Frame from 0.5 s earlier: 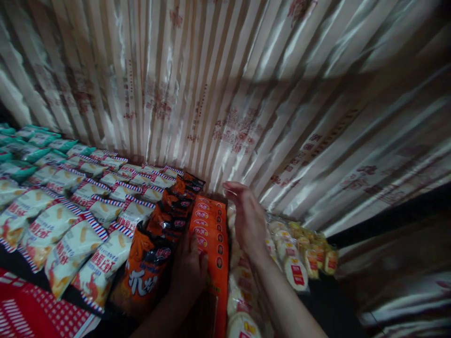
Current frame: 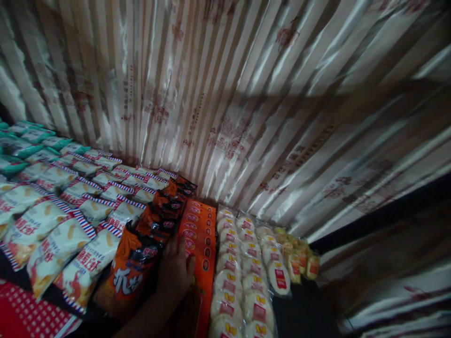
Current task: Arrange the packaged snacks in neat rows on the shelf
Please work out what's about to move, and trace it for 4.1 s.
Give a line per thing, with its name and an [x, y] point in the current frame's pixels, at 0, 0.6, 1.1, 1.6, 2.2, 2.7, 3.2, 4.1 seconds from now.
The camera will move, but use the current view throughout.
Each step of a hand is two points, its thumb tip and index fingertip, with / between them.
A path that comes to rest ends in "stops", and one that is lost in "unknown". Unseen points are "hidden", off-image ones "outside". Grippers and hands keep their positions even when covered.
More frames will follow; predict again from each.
orange spicy strip packet: [192, 299] [188, 293] stops

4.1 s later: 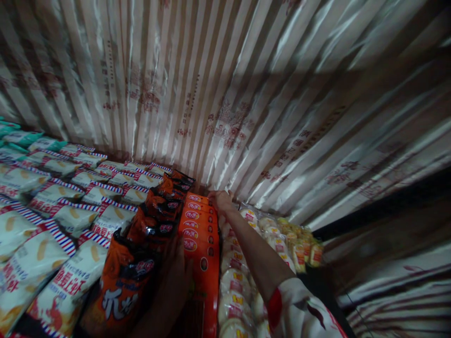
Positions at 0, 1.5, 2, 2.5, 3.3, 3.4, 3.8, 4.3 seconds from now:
orange spicy strip packet: [194, 297] [187, 321] [184, 320] [184, 321] stops
left hand: [184, 257]/[182, 238] [197, 271]/[193, 248] [191, 280]/[189, 256] [186, 282]/[182, 257] [187, 279]/[182, 252] [187, 280]/[182, 252] [187, 281]/[185, 254] [186, 279]/[186, 252]

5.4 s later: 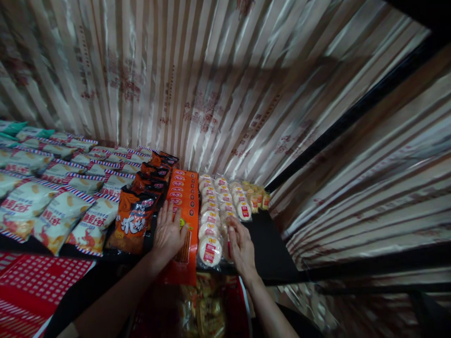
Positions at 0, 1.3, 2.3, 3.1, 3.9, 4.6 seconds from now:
left hand: [184, 225]/[180, 210] [232, 264]/[231, 242] [233, 262]/[225, 236] [235, 262]/[224, 236] [227, 266]/[225, 237] [234, 262]/[222, 237]
right hand: [231, 230]/[229, 220] [204, 191]/[205, 182] [204, 187]/[204, 181] [201, 187]/[202, 180] stops

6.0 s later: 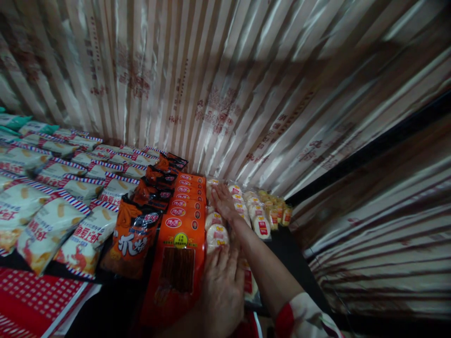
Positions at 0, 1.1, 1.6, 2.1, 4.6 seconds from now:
round white rice cracker pack: [218, 267] [218, 281] stops
left hand: [242, 278]/[241, 258] [185, 237]/[179, 218] [185, 239]/[178, 219] [185, 240]/[179, 220] [182, 239]/[180, 218]
right hand: [213, 191]/[212, 186] [211, 219]/[208, 207] [211, 234]/[206, 223] [208, 233]/[206, 216] [197, 216]/[197, 216]

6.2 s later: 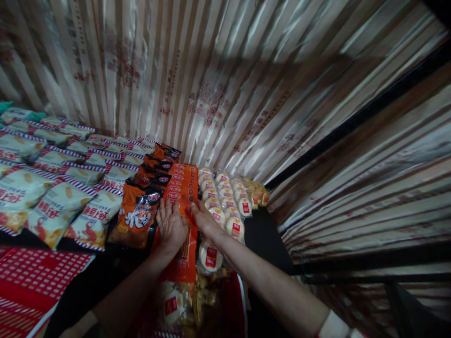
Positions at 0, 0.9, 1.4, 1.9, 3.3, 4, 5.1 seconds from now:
orange spicy strip packet: [177, 239] [179, 240] [179, 237] [180, 238] [179, 232] stops
left hand: [179, 217]/[175, 201] [180, 215]/[175, 201] [186, 213]/[185, 200] [193, 209]/[196, 198] [194, 203]/[191, 191] stops
right hand: [191, 203]/[192, 199] [196, 202]/[193, 200] [200, 196]/[199, 192] [200, 195]/[198, 188] [199, 185]/[195, 178] [194, 189]/[192, 181] [184, 187]/[174, 174]

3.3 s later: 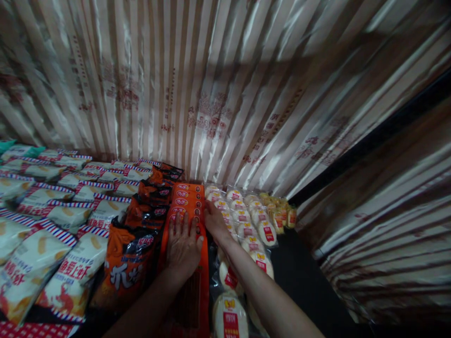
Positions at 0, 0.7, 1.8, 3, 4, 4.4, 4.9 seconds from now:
right hand: [205, 209]/[200, 201] [199, 217]/[197, 205] [187, 213]/[176, 198] [196, 197]/[194, 192] [197, 192]/[193, 192] [197, 191]/[194, 191] [202, 189]/[198, 188]

